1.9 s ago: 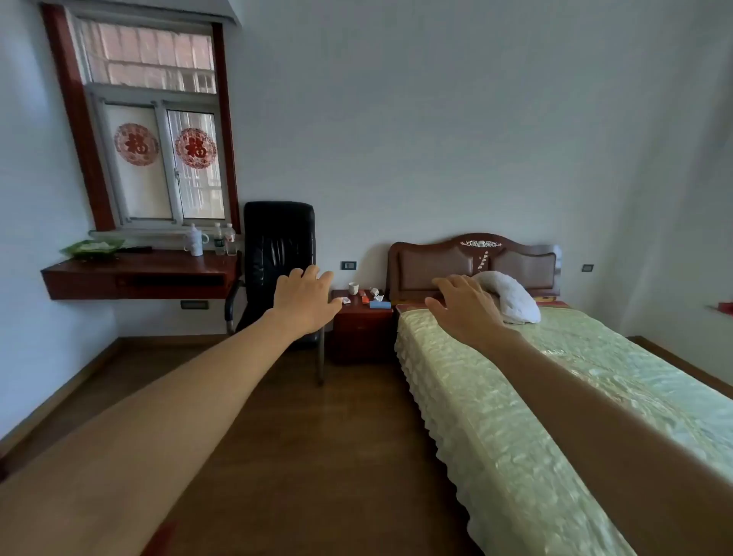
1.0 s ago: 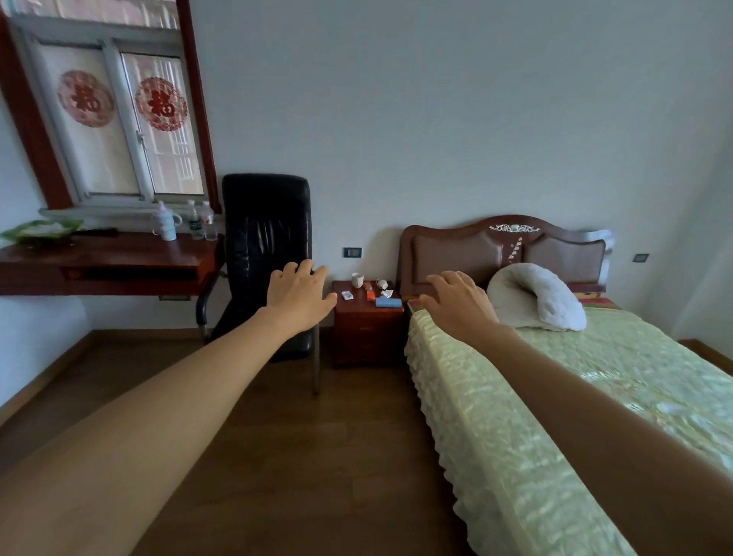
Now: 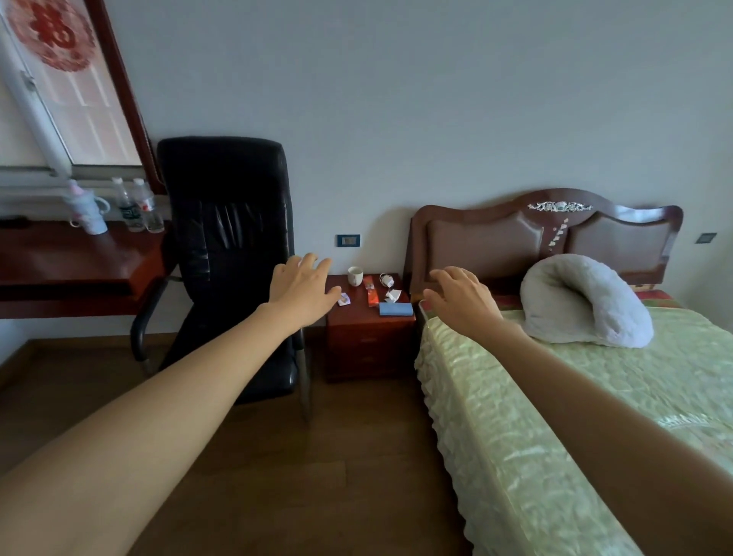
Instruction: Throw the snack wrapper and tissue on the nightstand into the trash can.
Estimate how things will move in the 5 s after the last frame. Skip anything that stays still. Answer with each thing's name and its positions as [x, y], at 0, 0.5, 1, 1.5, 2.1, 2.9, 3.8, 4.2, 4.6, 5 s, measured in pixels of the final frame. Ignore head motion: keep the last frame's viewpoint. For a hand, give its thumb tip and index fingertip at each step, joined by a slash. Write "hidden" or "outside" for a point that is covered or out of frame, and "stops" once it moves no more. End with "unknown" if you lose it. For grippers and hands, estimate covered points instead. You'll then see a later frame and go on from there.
long red snack wrapper: [371, 291] [371, 291] [371, 291] [371, 291] [371, 291] [371, 291] [375, 286] [378, 270] [387, 248] [414, 253]
crumpled white tissue: [393, 295] [393, 295] [393, 295] [393, 295] [393, 295] [393, 295] [400, 291] [407, 281] [412, 267] [442, 280]
left hand: [340, 284]/[326, 259] [350, 263]/[341, 247] [351, 252]/[345, 243] [367, 250]/[360, 244] [369, 261]/[363, 258] [373, 295]/[366, 291] [379, 291]/[373, 284] [380, 274]/[377, 267] [383, 252]/[385, 245] [404, 258]/[413, 250]
right hand: [427, 287]/[434, 267] [417, 257]/[421, 246] [406, 246]/[410, 240] [409, 245]/[410, 243] [402, 258]/[404, 257] [388, 295]/[391, 287] [397, 288]/[397, 285] [404, 277]/[404, 276] [409, 265]/[411, 260] [439, 274]/[446, 271]

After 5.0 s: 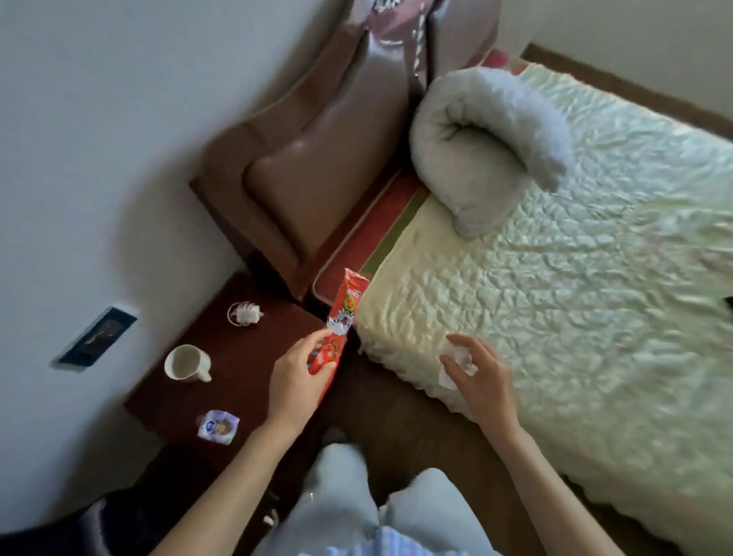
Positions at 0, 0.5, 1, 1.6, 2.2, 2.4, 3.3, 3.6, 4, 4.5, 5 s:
long red snack wrapper: [334, 331] [620, 417] outside outside outside outside outside outside outside outside outside
crumpled white tissue: [456, 366] outside outside outside outside hidden outside outside outside outside outside
left hand: [333, 368]/[331, 333] [640, 464]/[655, 425] outside outside outside outside outside outside outside outside outside
right hand: [442, 360]/[447, 341] outside outside outside outside unknown

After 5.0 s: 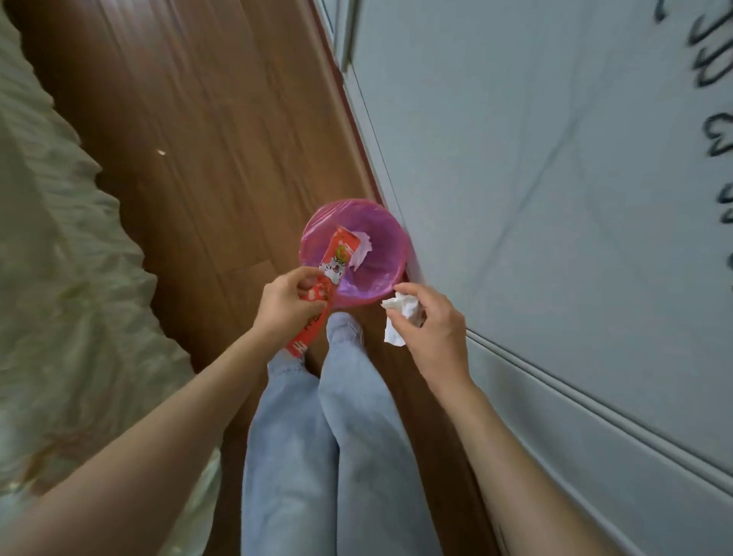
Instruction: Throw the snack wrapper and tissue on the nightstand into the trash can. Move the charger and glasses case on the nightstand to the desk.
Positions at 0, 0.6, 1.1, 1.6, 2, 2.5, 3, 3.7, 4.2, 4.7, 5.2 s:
long red snack wrapper: [323, 289] [320, 271] [327, 274] [327, 274] [327, 274] hidden hidden hidden hidden hidden hidden
crumpled white tissue: [400, 318] [392, 292] [371, 257] [342, 257] hidden hidden hidden hidden hidden hidden hidden
left hand: [326, 302]/[324, 272] [322, 270]/[323, 245] [312, 266]/[307, 239] [283, 241]/[267, 215] [80, 370]/[15, 318] outside unknown
right hand: [387, 308]/[396, 290] [380, 283]/[386, 269] [362, 252]/[370, 239] [357, 223]/[361, 204] [241, 303]/[249, 243] outside unknown

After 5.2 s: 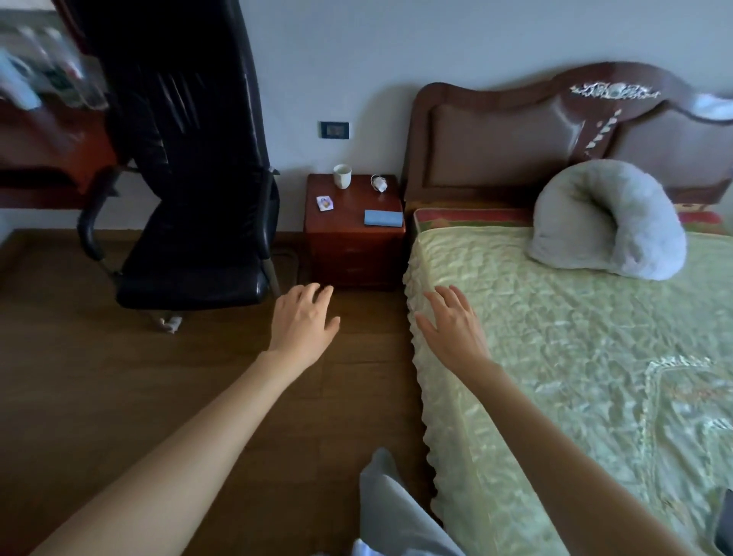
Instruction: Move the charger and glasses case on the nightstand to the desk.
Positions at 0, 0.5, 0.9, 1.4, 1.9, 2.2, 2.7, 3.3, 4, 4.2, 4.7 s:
blue glasses case: [384, 218] [384, 218] [384, 218] [384, 218] [384, 218] [384, 218] [380, 224] [386, 211] [396, 207] [397, 205] [395, 178]
white charger with coiled cable: [379, 183] [379, 183] [379, 183] [379, 183] [379, 183] [379, 183] [379, 183] [379, 183] [380, 189] [378, 189] [364, 171]
left hand: [338, 317]/[328, 287] [360, 238]/[349, 218] [347, 189]/[337, 175] [353, 168]/[344, 158] [362, 172]/[355, 166] [360, 188]/[358, 183] [364, 200]/[364, 195] [371, 195]/[373, 183] [378, 195]/[383, 185] [377, 196]/[382, 185] [366, 179]/[366, 166]
right hand: [418, 312]/[428, 288] [420, 224]/[424, 212] [398, 182]/[403, 174] [394, 169]/[397, 165] [393, 178]/[397, 173] [390, 201]/[396, 195] [381, 231]/[381, 217] [382, 213]/[391, 208] [391, 209]/[402, 204] [393, 205]/[404, 203] [392, 182]/[400, 173]

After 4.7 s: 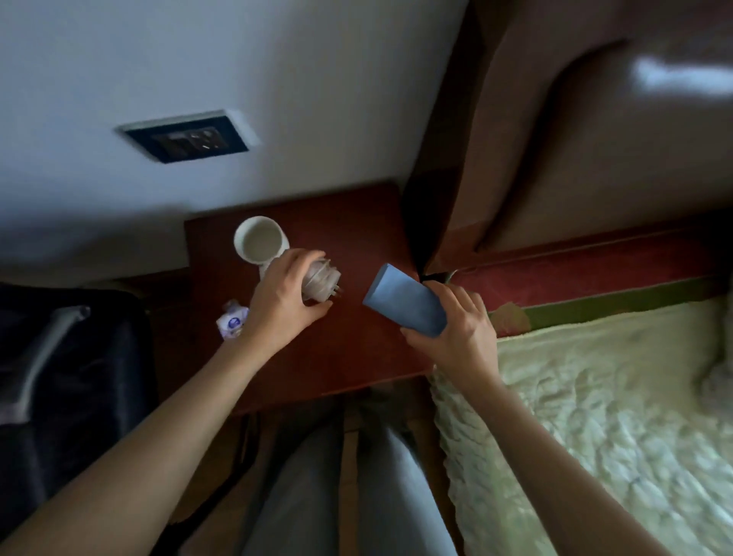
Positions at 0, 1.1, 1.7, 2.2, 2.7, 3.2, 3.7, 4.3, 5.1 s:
blue glasses case: [413, 305] outside hidden hidden hidden hidden hidden outside outside
white charger with coiled cable: [320, 281] outside hidden hidden hidden hidden hidden hidden outside
left hand: [331, 305]/[321, 257] outside unknown
right hand: [407, 331]/[427, 283] outside unknown

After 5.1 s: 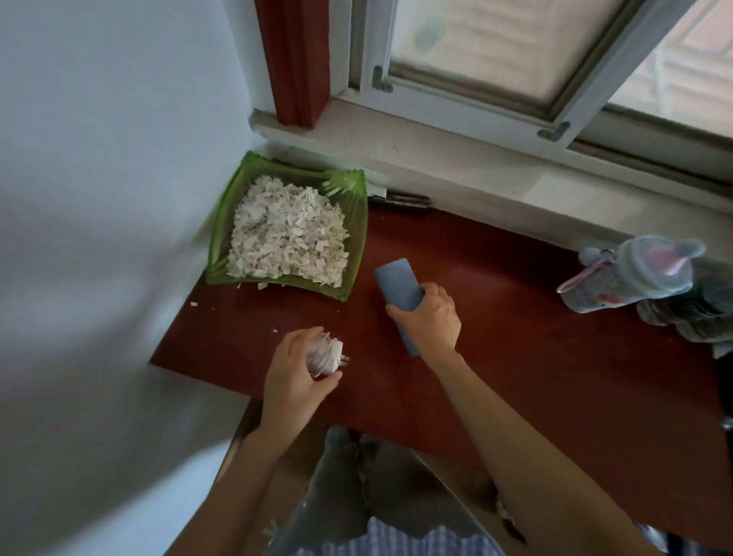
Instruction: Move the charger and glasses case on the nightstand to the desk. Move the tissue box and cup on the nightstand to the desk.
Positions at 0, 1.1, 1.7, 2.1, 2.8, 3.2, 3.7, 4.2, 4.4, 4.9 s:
blue glasses case: [405, 305] [384, 268] stops
white charger with coiled cable: [325, 355] [321, 340] [354, 337] [448, 332] [530, 290] [538, 271] stops
left hand: [340, 376]/[322, 330] [336, 356]/[317, 315] [369, 355]/[355, 312] [457, 354]/[454, 309] [536, 312]/[536, 274] [542, 293]/[544, 258] [542, 295]/[543, 253] [518, 315]/[517, 276] [499, 344]/[499, 310] [505, 399]/[519, 368]
right hand: [387, 304]/[423, 286] [373, 312]/[402, 271] [416, 306]/[426, 282] [517, 367]/[534, 346] [539, 387]/[556, 370] [538, 387]/[555, 370] [540, 385]/[556, 371] [540, 386]/[555, 372] [541, 387]/[569, 363] [583, 502]/[598, 501]

